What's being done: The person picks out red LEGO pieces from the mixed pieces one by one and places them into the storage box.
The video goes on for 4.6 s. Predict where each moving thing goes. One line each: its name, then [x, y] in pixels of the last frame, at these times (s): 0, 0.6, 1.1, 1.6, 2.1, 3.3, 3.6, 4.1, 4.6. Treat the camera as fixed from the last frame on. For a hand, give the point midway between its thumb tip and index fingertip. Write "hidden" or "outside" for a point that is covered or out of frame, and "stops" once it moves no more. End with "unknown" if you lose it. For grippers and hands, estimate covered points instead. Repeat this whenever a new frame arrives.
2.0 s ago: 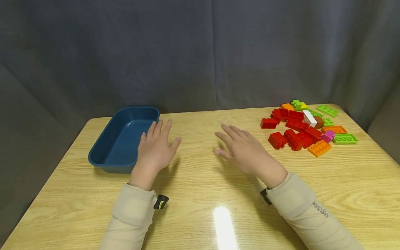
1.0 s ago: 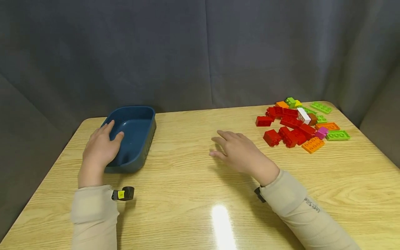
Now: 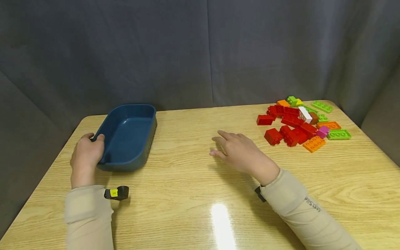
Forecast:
dark blue plastic storage box: [124, 137] [136, 135] [150, 133] [159, 132] [172, 130] [183, 129] stops
left hand: [102, 133] [114, 132] [128, 132] [138, 131] [151, 128] [161, 134] [161, 135] stops

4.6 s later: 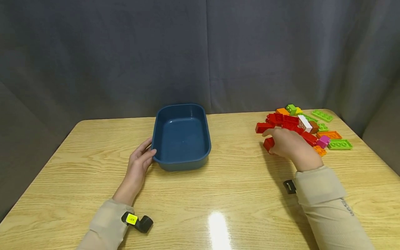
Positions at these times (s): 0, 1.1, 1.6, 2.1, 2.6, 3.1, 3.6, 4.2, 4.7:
dark blue plastic storage box: [182, 137] [184, 138] [184, 138] [187, 138] [194, 140] stops
short red LEGO brick: [270, 144] [267, 142] [259, 138] [247, 134] [234, 134] [219, 141] [213, 148] [211, 152] [211, 156]
left hand: [158, 142] [159, 142] [160, 142] [163, 143] [169, 145] stops
right hand: [263, 143] [261, 142] [254, 139] [243, 136] [228, 136] [215, 143] [208, 147] [206, 150] [206, 151]

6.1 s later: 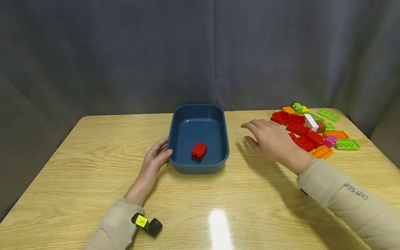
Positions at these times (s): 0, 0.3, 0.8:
right hand: [242, 133] [251, 127] [258, 122]

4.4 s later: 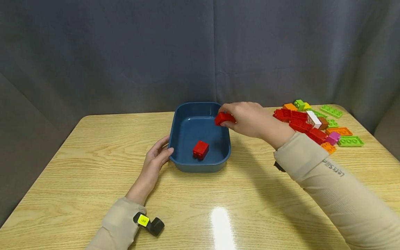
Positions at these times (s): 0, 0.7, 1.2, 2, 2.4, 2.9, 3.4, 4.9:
narrow red LEGO brick: [224, 119] [204, 143] [200, 151] [203, 156] [202, 158] [206, 159] stops
right hand: [221, 122] [204, 145] [199, 153] [204, 154] [203, 154] [202, 152] [209, 145] [261, 128]

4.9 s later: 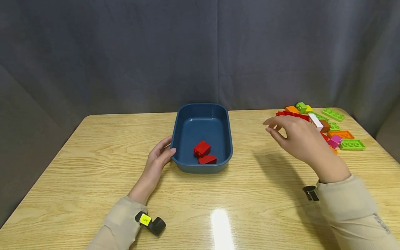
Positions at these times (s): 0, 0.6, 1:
right hand: [262, 130] [281, 126] [288, 131]

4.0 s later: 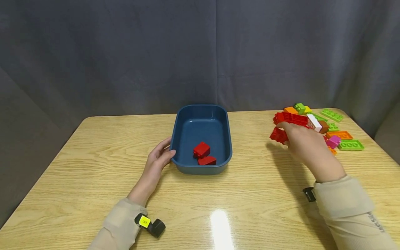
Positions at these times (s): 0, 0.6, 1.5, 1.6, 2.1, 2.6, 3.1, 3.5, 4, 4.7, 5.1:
long red LEGO brick: [279, 136] [267, 132] [245, 131] [241, 131] [227, 133] [215, 141] [209, 144] [207, 148] [208, 152] [212, 151] [216, 149]
right hand: [277, 135] [265, 133] [247, 131] [244, 130] [228, 133] [217, 140] [211, 144] [209, 148] [211, 150] [216, 148] [225, 141]

